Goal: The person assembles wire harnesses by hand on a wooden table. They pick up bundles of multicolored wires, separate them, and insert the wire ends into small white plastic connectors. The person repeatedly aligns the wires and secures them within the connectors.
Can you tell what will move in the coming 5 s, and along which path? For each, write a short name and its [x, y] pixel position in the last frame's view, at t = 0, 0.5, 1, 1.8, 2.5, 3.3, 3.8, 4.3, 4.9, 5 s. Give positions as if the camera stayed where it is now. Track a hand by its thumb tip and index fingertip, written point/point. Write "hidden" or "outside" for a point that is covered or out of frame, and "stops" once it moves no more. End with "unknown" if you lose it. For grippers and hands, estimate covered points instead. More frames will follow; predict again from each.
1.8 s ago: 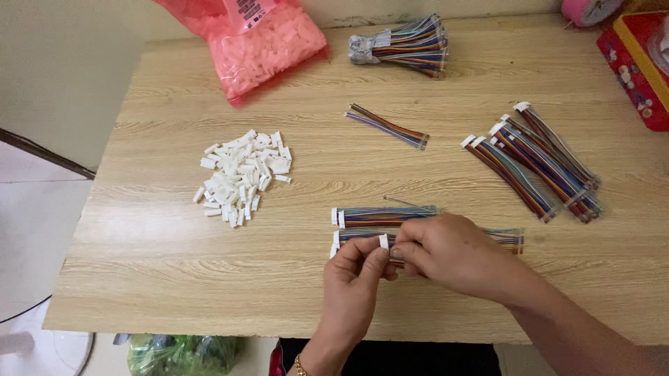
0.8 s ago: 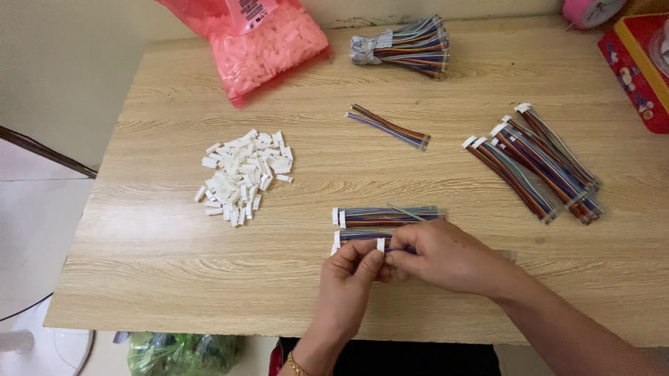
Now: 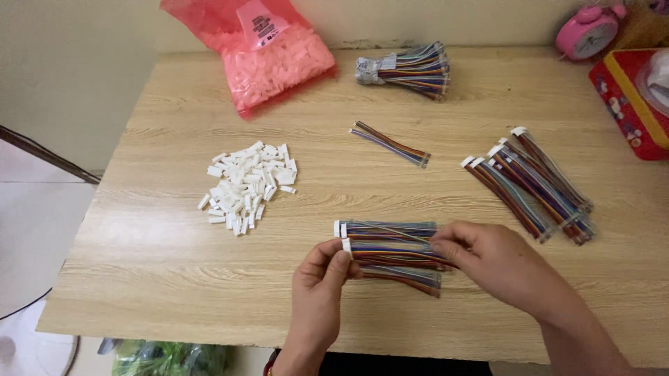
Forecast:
multicolored wire harness with white connector: [395, 249] [394, 242] [395, 237] [388, 251] [403, 255] stops
left hand: [345, 254]/[352, 245] [354, 241]/[354, 231] [338, 237]/[339, 227] [410, 250]/[413, 254] [378, 242]/[385, 247] [382, 246]/[390, 249] [385, 248]/[392, 247] [378, 260]/[386, 258] [374, 251]/[382, 252] [372, 250]/[383, 251]
right hand: [431, 245]/[435, 244] [430, 237]/[428, 251] [438, 235]/[437, 239] [441, 256]/[439, 263] [403, 259]/[402, 243] [401, 253]/[401, 257] [403, 250]/[402, 254] [408, 248]/[409, 255] [405, 250]/[409, 257] [403, 252]/[409, 260]

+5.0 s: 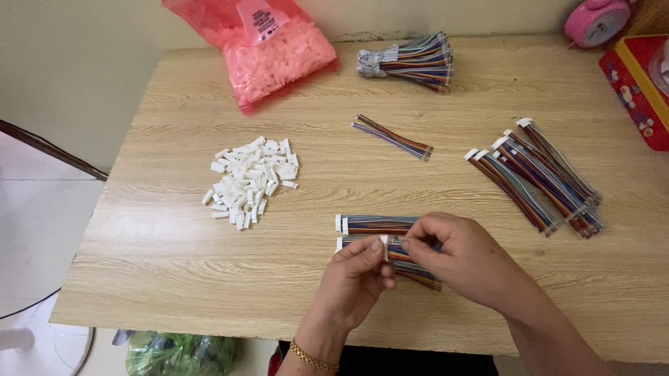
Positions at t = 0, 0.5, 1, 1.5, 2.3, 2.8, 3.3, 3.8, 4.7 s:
multicolored wire harness with white connector: [408, 249] [410, 250] [410, 251] [410, 251] [412, 249] [414, 249] [414, 249] [417, 251] [423, 253]
left hand: [376, 241]/[386, 242] [378, 244]/[388, 245] [378, 246]/[390, 244] [380, 245]/[391, 248] [385, 247]/[393, 239] [387, 248]/[395, 243] [387, 247]/[395, 244] [393, 251]/[401, 250] [380, 245]/[387, 250]
right hand: [406, 244]/[412, 251] [402, 248]/[418, 248] [402, 247]/[417, 247] [402, 246]/[417, 246] [404, 246]/[418, 246] [411, 245]/[416, 252] [405, 244]/[414, 247] [409, 249]/[418, 247] [404, 259]/[405, 241]

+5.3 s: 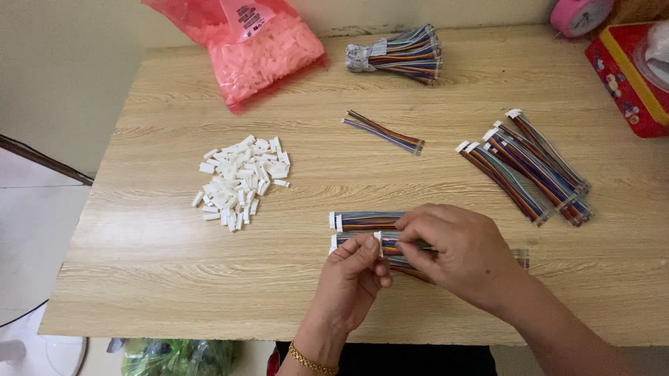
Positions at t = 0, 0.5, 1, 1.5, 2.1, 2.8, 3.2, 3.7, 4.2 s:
multicolored wire harness with white connector: [420, 248] [420, 248] [421, 247] [422, 245] [420, 249] [399, 247] [393, 239] [393, 239] hidden
bunch of finished harnesses with white connectors: [529, 170] [529, 170] [529, 170] [529, 170] [529, 170] [529, 170] [526, 162] [548, 190] [384, 236]
left hand: [369, 238]/[377, 245] [372, 239]/[379, 247] [373, 242]/[378, 251] [380, 247]/[388, 249] [384, 252]/[389, 254] [363, 244]/[370, 244] [351, 245]/[334, 218] [334, 257]/[321, 231] [365, 309]/[366, 291]
right hand: [403, 250]/[410, 240] [400, 253]/[409, 245] [401, 248]/[410, 238] [402, 249]/[403, 233] [398, 253]/[405, 254] [393, 238]/[393, 231] [517, 197]/[567, 144] [547, 213]/[567, 168] [394, 259]/[387, 213]

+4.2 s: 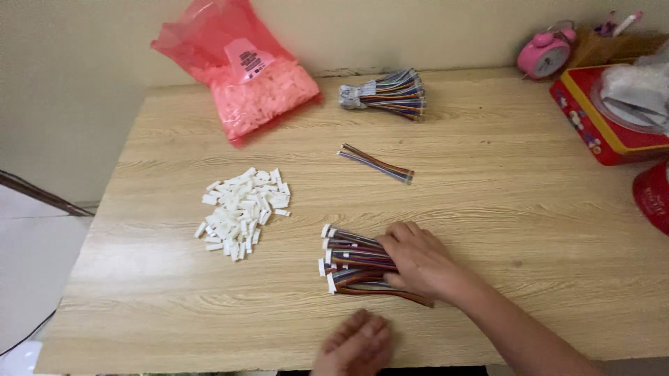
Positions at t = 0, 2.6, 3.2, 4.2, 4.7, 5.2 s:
large bundle of multicolored wires: [388, 94] [388, 94] [391, 120] [377, 178] [399, 264] [396, 273]
printed paper wrapper: [354, 96] [354, 96] [367, 120] [369, 125] [400, 203] [399, 209]
thin rubber band: hidden hidden hidden [368, 146] [400, 214] [400, 220]
right hand: [388, 277]/[380, 235] [398, 149]/[405, 129] [395, 147]/[386, 99] [381, 189]/[394, 170] [424, 220]/[432, 211] [419, 224]/[429, 218]

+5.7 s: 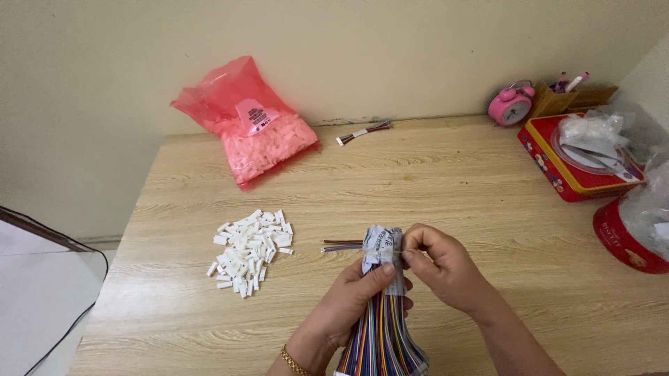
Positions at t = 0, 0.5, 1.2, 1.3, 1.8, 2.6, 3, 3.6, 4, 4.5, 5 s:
large bundle of multicolored wires: [383, 308] [361, 312] [365, 324] [376, 331] [368, 267] [390, 242] [403, 261] [408, 349] outside outside [422, 371]
printed paper wrapper: [383, 251] [377, 259] [375, 274] [392, 285] [356, 229] [380, 216] [398, 219] [415, 303] [422, 348] [437, 296] [568, 370]
thin rubber band: [391, 252] [391, 270] [388, 284] [396, 278] [444, 176] [418, 177] hidden hidden hidden hidden hidden
left hand: [390, 266]/[402, 265] [390, 279]/[385, 261] [379, 293]/[386, 291] [397, 307]/[398, 293] [361, 241]/[378, 246] [381, 223]/[395, 221] [387, 225]/[421, 238] [390, 347]/[416, 316] outside outside outside
right hand: [406, 255]/[413, 259] [398, 276]/[401, 275] [399, 289]/[397, 285] [397, 276]/[391, 268] [445, 178]/[442, 180] [414, 180]/[421, 180] [426, 213]/[417, 177] [408, 295]/[402, 275] [414, 310]/[402, 305] [458, 271]/[449, 273] [634, 342]/[606, 333]

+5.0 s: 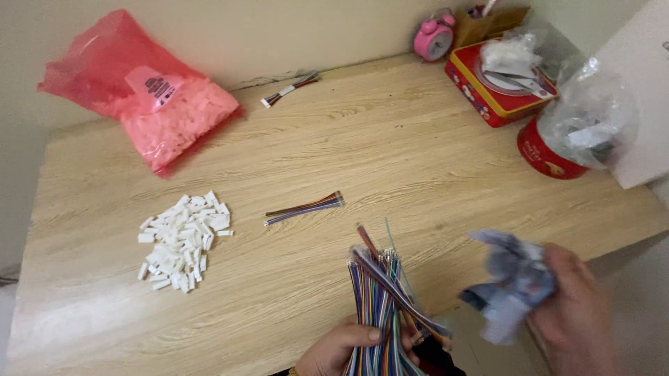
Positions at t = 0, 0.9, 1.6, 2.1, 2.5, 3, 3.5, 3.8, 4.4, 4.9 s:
small strip of multicolored wires: [304, 209] [304, 209] [304, 209] [304, 209] [304, 209] [311, 210] [322, 219] [312, 210] [301, 244] [317, 235]
large bundle of multicolored wires: [382, 319] [377, 293] [350, 271] [336, 257] [330, 194] [314, 146] [330, 151] stops
left hand: [373, 332]/[403, 323] [371, 313]/[401, 284] [354, 263]/[354, 249] [339, 248]/[344, 239] [333, 207]/[338, 186] [306, 226]/[295, 208] [301, 227]/[293, 226] [294, 246]/[272, 229] [327, 247]/[338, 248] [317, 234]/[324, 246]

